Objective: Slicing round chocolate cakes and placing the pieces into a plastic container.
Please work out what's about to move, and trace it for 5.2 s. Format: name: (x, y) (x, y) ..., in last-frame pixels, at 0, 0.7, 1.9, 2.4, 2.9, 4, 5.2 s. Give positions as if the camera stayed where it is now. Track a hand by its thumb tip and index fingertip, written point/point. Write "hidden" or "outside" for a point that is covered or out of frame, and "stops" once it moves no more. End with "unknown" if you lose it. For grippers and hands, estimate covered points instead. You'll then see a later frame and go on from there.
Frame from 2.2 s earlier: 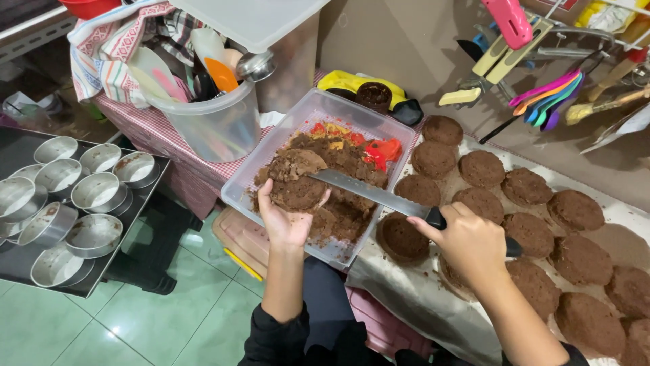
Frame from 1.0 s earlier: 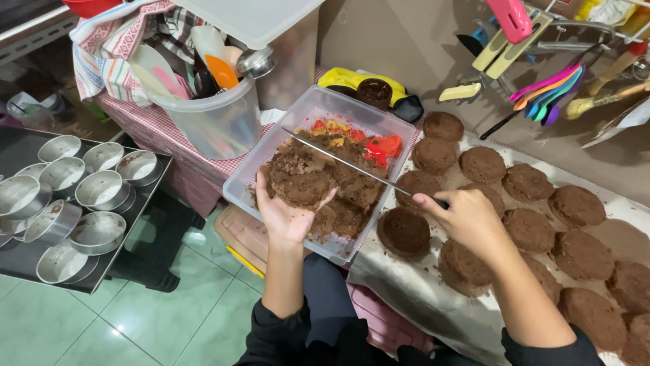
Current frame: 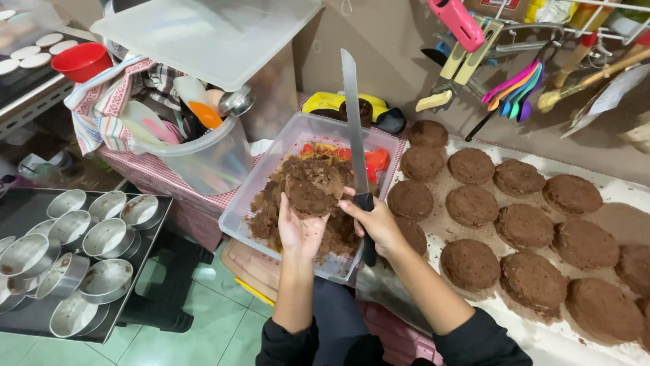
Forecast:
long serrated knife with black handle: (359, 158) (367, 232) (383, 226) (375, 218) (378, 211) (366, 231) (363, 217)
round chocolate cake: (314, 187) (295, 192) (285, 203) (285, 201) (280, 200) (272, 203) (274, 197)
left hand: (285, 192)/(303, 177) (267, 201)/(286, 189) (255, 201)/(279, 194) (255, 203)/(276, 196) (248, 202)/(270, 193) (238, 214)/(259, 190) (245, 206)/(265, 198)
right hand: (340, 202)/(344, 191) (388, 248)/(397, 235) (397, 243)/(410, 225) (387, 235)/(402, 217) (397, 226)/(408, 216) (386, 254)/(395, 235) (381, 242)/(389, 221)

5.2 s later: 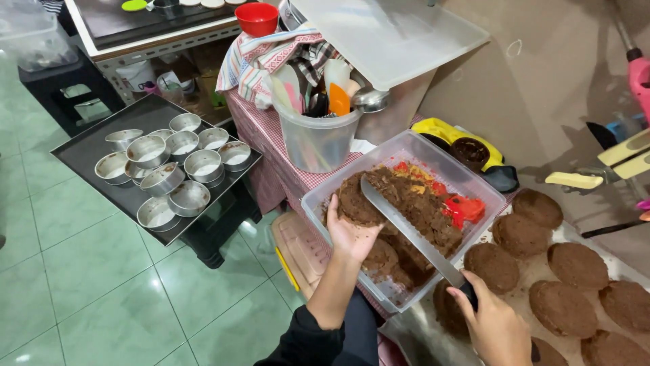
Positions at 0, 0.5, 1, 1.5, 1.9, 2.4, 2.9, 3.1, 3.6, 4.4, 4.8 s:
long serrated knife with black handle: (435, 258) (439, 211) (433, 208) (443, 226) (443, 226) (443, 226) (443, 226) (443, 226) (441, 220) (466, 244) (429, 285)
round chocolate cake: (363, 199) (368, 196) (375, 200) (384, 208) (382, 208) (417, 210) (410, 204) (396, 205) (381, 203) (387, 214) (389, 216)
left hand: (337, 196)/(351, 197) (337, 196)/(359, 192) (346, 191)/(369, 190) (357, 195)/(380, 195) (355, 194)/(377, 191) (384, 187)/(384, 167) (375, 192)/(384, 186) (371, 194)/(386, 190) (353, 196)/(370, 190) (355, 197)/(381, 195) (357, 201)/(377, 195)
right hand: (449, 294)/(464, 277) (450, 243)/(456, 231) (417, 219)/(426, 196) (384, 220)/(393, 192) (383, 223)/(390, 196) (444, 200)/(432, 187) (449, 200)/(420, 193) (429, 191)/(410, 188) (440, 244)/(452, 230) (485, 281)/(502, 307) (453, 315)/(469, 297)

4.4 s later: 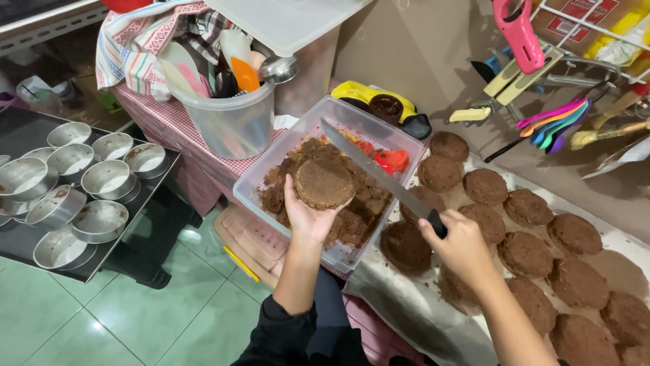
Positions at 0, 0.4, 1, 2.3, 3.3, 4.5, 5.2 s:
long serrated knife with black handle: (399, 192) (375, 238) (379, 233) (357, 227) (367, 214) (375, 232) (349, 216)
round chocolate cake: (324, 183) (326, 185) (327, 183) (310, 185) (304, 184) (319, 187) (326, 185)
left hand: (288, 173)/(314, 166) (291, 176)/(310, 167) (299, 175)/(304, 163) (280, 189)/(283, 171) (276, 180)/(293, 169) (287, 174)/(313, 170) (293, 184)/(312, 173)
right hand: (420, 221)/(438, 239) (400, 259)/(411, 239) (399, 253)/(412, 234) (371, 248)/(389, 235) (377, 231)/(394, 221) (397, 248)/(405, 233) (367, 237)/(382, 226)

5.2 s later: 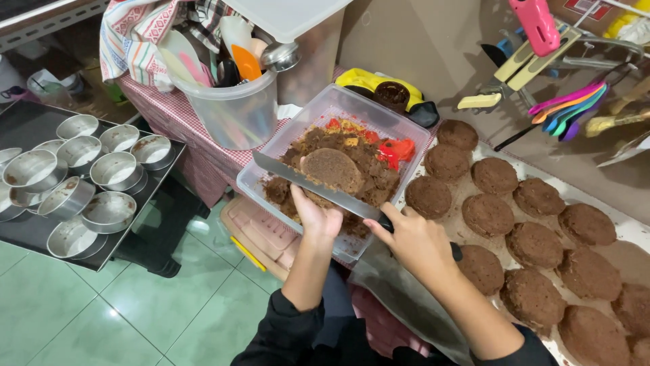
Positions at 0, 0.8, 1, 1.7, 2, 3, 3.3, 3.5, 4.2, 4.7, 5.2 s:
long serrated knife with black handle: (353, 205) (350, 207) (347, 197) (362, 194) (349, 213) (356, 201) (361, 198) (358, 182) (384, 179) (366, 224) (360, 213)
round chocolate cake: (330, 175) (308, 171) (311, 173) (309, 171) (310, 171) (314, 170) (311, 171) (314, 171) (308, 173) (317, 173) (314, 176)
left hand: (297, 173)/(316, 163) (275, 174)/(292, 159) (276, 176)/(290, 159) (275, 173)/(288, 158) (278, 174)/(294, 162) (281, 171)/(295, 157) (276, 172)/(289, 156) (280, 172)/(290, 157) (272, 166)/(281, 146) (280, 166)/(298, 149) (281, 178)/(294, 162)
right hand: (371, 227)/(387, 216) (365, 228)/(383, 219) (359, 219)/(379, 212) (379, 216)/(388, 212) (364, 229)/(376, 225) (364, 221)/(384, 213) (368, 219)/(387, 212) (366, 205)/(385, 201) (400, 199)/(391, 214) (387, 240)/(401, 234) (372, 230)/(393, 223)

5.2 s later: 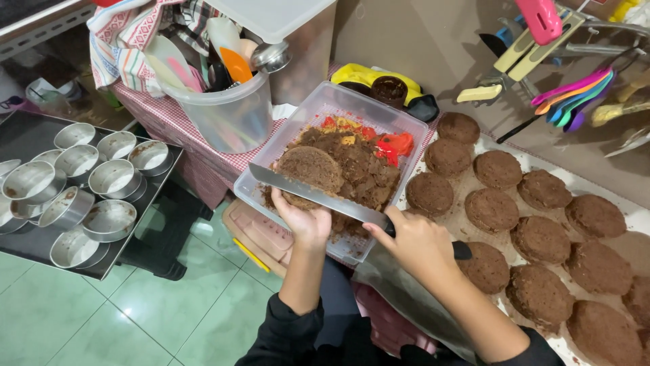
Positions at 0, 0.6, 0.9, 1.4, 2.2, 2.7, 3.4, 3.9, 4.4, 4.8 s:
long serrated knife with black handle: (357, 211) (352, 195) (363, 195) (368, 187) (389, 173) (346, 217) (351, 203) (363, 189) (328, 200) (337, 200)
round chocolate cake: (309, 176) (307, 178) (305, 176) (313, 176) (301, 173) (297, 168) (307, 171) (296, 175) (297, 174) (302, 175)
left hand: (276, 180)/(288, 162) (273, 174)/(294, 160) (274, 167)/(296, 155) (282, 165)/(306, 158) (272, 159)/(297, 151) (263, 178)/(276, 155) (262, 182)/(274, 163) (254, 184)/(266, 164) (264, 185)/(275, 166) (261, 187)/(273, 167)
right hand: (369, 230)/(391, 221) (360, 213)/(386, 208) (369, 212)/(394, 206) (372, 202)/(397, 196) (386, 175)/(396, 188) (361, 233)/(378, 230) (363, 221)/(382, 215) (370, 208)/(392, 204) (344, 221)/(363, 213) (347, 219)/(369, 213)

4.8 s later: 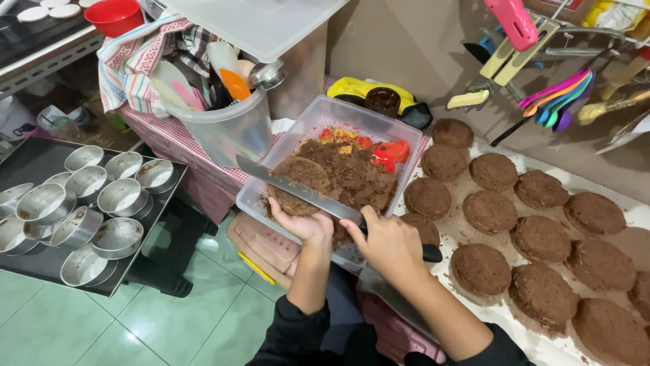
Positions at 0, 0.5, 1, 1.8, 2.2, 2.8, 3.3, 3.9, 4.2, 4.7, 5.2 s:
long serrated knife with black handle: (335, 208) (343, 199) (378, 182) (358, 186) (374, 197) (361, 195) stops
round chocolate cake: (300, 186) (305, 185) (300, 184) (294, 183) (275, 180) (299, 180) (358, 190) (357, 187) (355, 184) (350, 182) (347, 184)
left hand: (261, 199)/(272, 180) (266, 197)/(275, 178) (262, 190)/(275, 170) (261, 179)/(278, 168) (242, 179)/(255, 166) (273, 163)/(282, 157) (374, 176)/(359, 145) (319, 178)/(333, 162) (317, 191)/(318, 176) (318, 192)/(318, 187) (367, 202)/(327, 161)
right hand: (345, 226)/(367, 220) (351, 216)/(372, 213) (375, 198)/(393, 198) (363, 202)/(373, 200) (375, 214)/(385, 203) (357, 207)/(356, 190) (386, 187)/(369, 176) (398, 173)/(367, 172) (394, 165)/(359, 168) (390, 167)/(367, 161) (394, 172)/(367, 159)

